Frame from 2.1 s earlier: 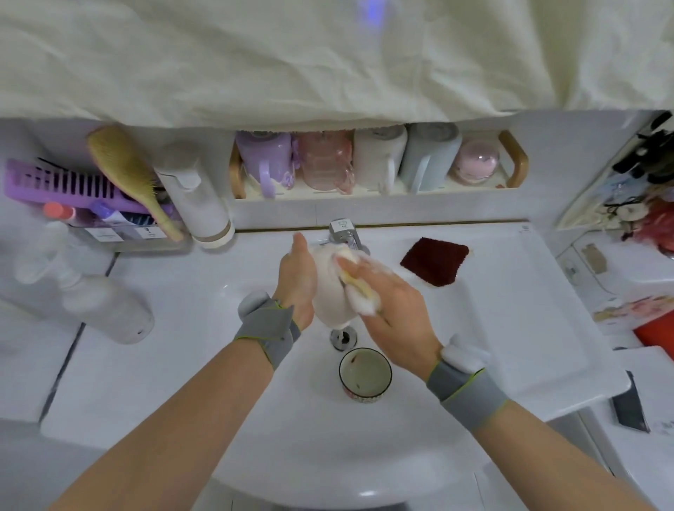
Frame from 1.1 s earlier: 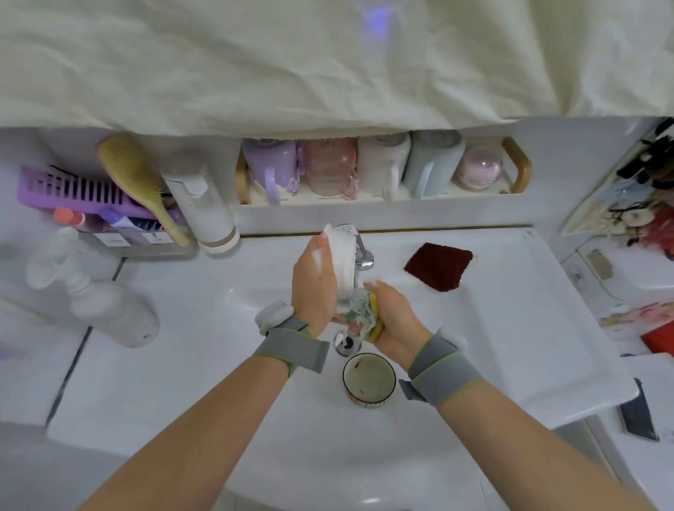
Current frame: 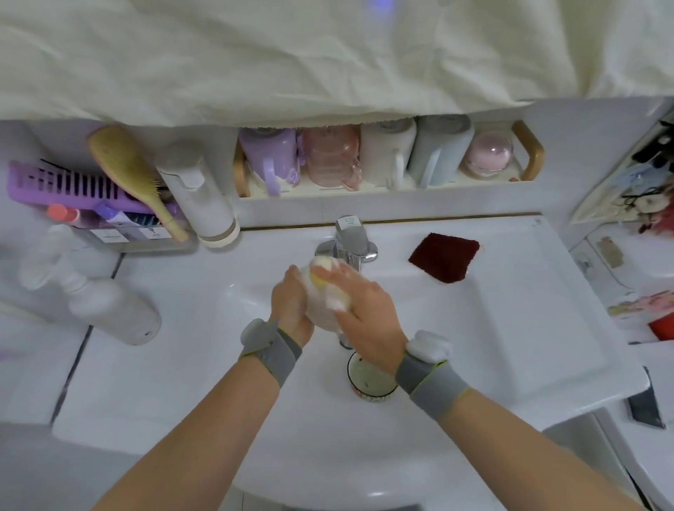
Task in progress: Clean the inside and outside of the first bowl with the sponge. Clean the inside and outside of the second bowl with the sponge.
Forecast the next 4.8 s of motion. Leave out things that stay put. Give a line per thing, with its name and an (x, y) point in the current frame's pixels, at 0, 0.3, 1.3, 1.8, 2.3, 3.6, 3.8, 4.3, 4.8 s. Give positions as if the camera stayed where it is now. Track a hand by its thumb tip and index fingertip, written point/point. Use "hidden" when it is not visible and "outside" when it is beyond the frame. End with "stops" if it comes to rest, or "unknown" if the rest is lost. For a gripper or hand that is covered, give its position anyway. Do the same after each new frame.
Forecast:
small white bowl: (318, 300) (321, 304) (341, 310) (337, 328) stops
patterned bowl with dark rim: (371, 377) (371, 377) (371, 377) (372, 370) (352, 332) (435, 300) (441, 296) (409, 304) (390, 330)
yellow sponge: (326, 282) (344, 285) (385, 341) (388, 347) (403, 327) (476, 317) (479, 310) (405, 323) (404, 340)
left hand: (299, 271)/(316, 275) (306, 280)/(312, 283) (338, 342)/(337, 341) (358, 375)/(354, 380) (337, 345)/(337, 341) (387, 302)/(429, 282) (399, 293)/(441, 276) (389, 288)/(397, 297) (379, 296)/(385, 305)
right hand: (333, 299)/(311, 266) (344, 295)/(326, 270) (385, 342)/(373, 332) (391, 347)/(379, 337) (411, 323)/(395, 317) (482, 314)/(462, 303) (481, 302)/(465, 295) (406, 315)/(396, 320) (405, 330)/(415, 339)

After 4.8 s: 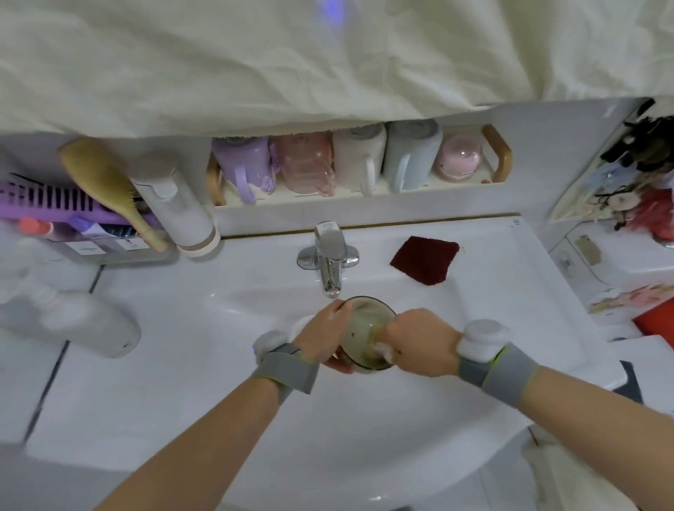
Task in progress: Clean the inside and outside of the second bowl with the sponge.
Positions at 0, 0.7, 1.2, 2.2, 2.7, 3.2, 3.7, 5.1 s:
patterned bowl with dark rim: (365, 333) (369, 350) (331, 316) (334, 264) (339, 269) (340, 264) (345, 277) (346, 267)
yellow sponge: (380, 342) (363, 318) (346, 336) (344, 299) (354, 262) (350, 297) (363, 287) (357, 276)
left hand: (354, 300)/(362, 309) (357, 306)/(363, 322) (353, 274)/(352, 295) (327, 238)/(349, 248) (335, 237)/(359, 247) (334, 229)/(356, 245) (339, 244)/(367, 261) (342, 229)/(371, 247)
right hand: (381, 333)/(392, 342) (397, 312)/(376, 316) (362, 337)/(360, 339) (352, 313)/(330, 306) (404, 284)/(353, 267) (352, 303)/(336, 305) (387, 302)/(363, 282) (389, 283)/(359, 269)

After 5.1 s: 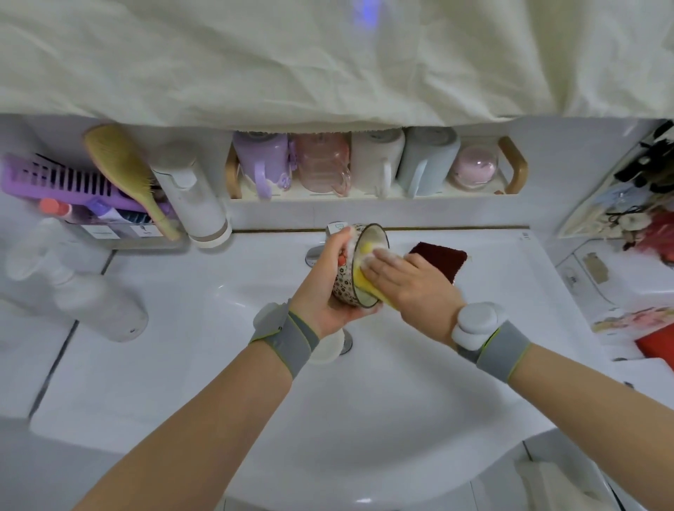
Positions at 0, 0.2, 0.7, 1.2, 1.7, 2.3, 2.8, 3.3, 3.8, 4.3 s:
patterned bowl with dark rim: (360, 266) (356, 276) (350, 291) (342, 299) (359, 357) (331, 316) (321, 300) (356, 309) (344, 318) (342, 319)
yellow sponge: (368, 276) (364, 296) (355, 323) (345, 332) (351, 323) (335, 344) (356, 295) (397, 314) (367, 294) (358, 289)
left hand: (358, 228)/(384, 248) (348, 245)/(373, 259) (342, 258)/(374, 276) (322, 256)/(350, 285) (343, 354)/(353, 327) (321, 290)/(325, 301) (292, 300)/(306, 274) (331, 313)/(340, 277) (325, 312)/(336, 296) (316, 307)/(327, 294)
right hand: (398, 285)/(369, 270) (356, 317)/(344, 321) (388, 326)/(351, 314) (365, 331)/(358, 336) (372, 308)/(363, 310) (357, 341)/(328, 341) (377, 312)/(333, 291) (367, 305)/(365, 316) (372, 296)/(365, 280) (368, 295)/(358, 271)

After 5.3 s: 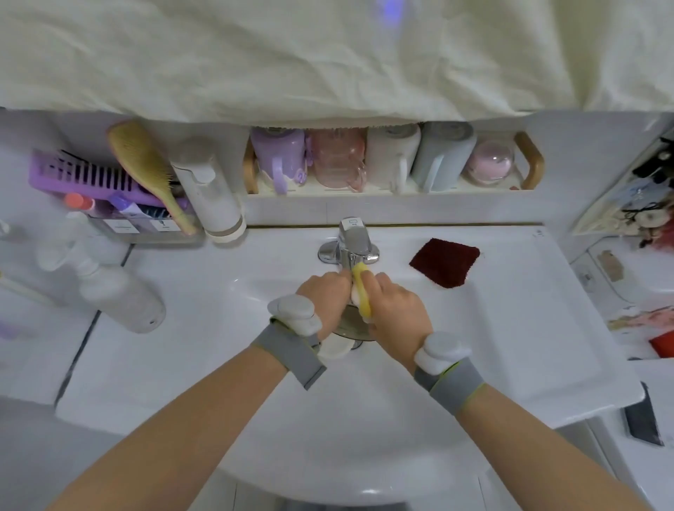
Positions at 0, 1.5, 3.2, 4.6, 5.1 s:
patterned bowl with dark rim: (355, 319) (381, 300) (329, 295) (370, 304) (377, 290)
yellow sponge: (361, 291) (387, 255) (350, 275) (376, 336) (377, 348)
left hand: (328, 294)/(335, 283) (346, 264)/(363, 273) (322, 278)/(338, 278) (365, 325)/(372, 334) (350, 322)/(355, 323)
right hand: (381, 326)/(370, 290) (385, 252)/(361, 261) (341, 273)/(329, 248) (367, 355)/(361, 335) (400, 365)/(380, 347)

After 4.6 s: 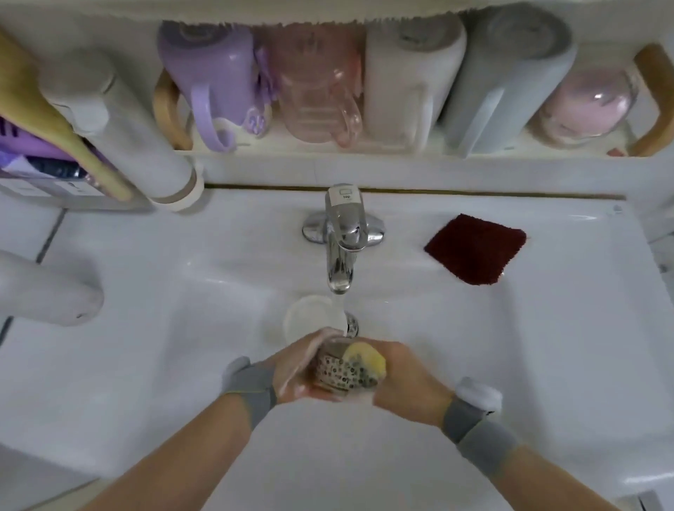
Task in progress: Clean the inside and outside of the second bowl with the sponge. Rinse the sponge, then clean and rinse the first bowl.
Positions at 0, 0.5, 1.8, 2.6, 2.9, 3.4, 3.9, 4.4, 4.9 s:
small white bowl: (314, 317) (314, 317) (314, 317) (314, 317) (314, 317) (314, 317) (311, 327) (287, 319) (271, 297)
patterned bowl with dark rim: (339, 369) (364, 314) (345, 347) stops
yellow sponge: (364, 362) (370, 357) (320, 320) (346, 311) (322, 307) (329, 315) (332, 317) (339, 320) (331, 308)
left hand: (352, 341)/(361, 348) (337, 323)/(345, 321) (321, 311)/(328, 307) (334, 286)/(337, 292) (321, 303)/(309, 290) (326, 307)/(313, 307) (302, 335)/(292, 323) (270, 318)/(268, 300) (246, 304)/(258, 282)
right hand: (350, 387)/(343, 360) (397, 380)/(374, 357) (322, 300)/(322, 306) (350, 297)/(348, 296) (342, 285)/(313, 289) (341, 294)/(320, 287) (333, 295)/(330, 298) (329, 298)/(348, 298) (335, 290)/(321, 290)

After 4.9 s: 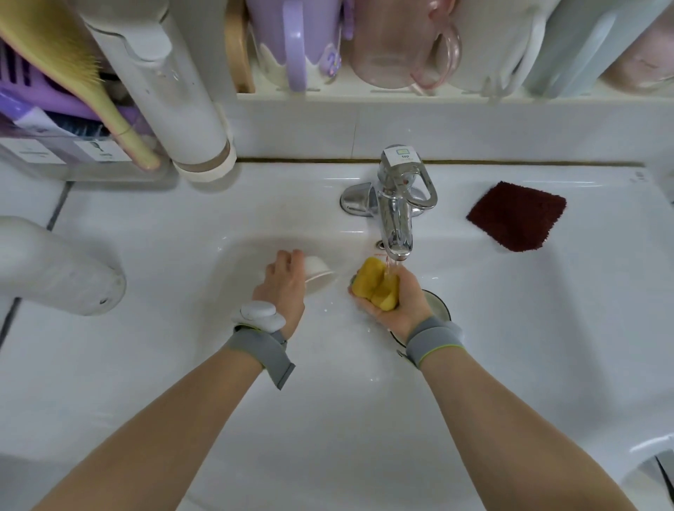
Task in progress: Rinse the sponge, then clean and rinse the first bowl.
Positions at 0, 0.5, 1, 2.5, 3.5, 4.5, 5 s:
small white bowl: (314, 274) (363, 311) (336, 308) (379, 293) (378, 299) (385, 305) (377, 303)
yellow sponge: (376, 283) (401, 291) (375, 285) (395, 293) (390, 316) (423, 318) (393, 273)
left hand: (286, 284)/(296, 259) (339, 309)/(341, 293) (313, 308)/(303, 295) (375, 272)/(381, 273) (369, 266)/(375, 271) (378, 267)/(386, 285) (360, 247)/(351, 277)
right hand: (380, 264)/(364, 266) (402, 264)/(387, 270) (370, 266)/(371, 266) (390, 307)/(392, 278) (398, 324)/(397, 325) (408, 278)/(397, 277) (397, 280)/(389, 278)

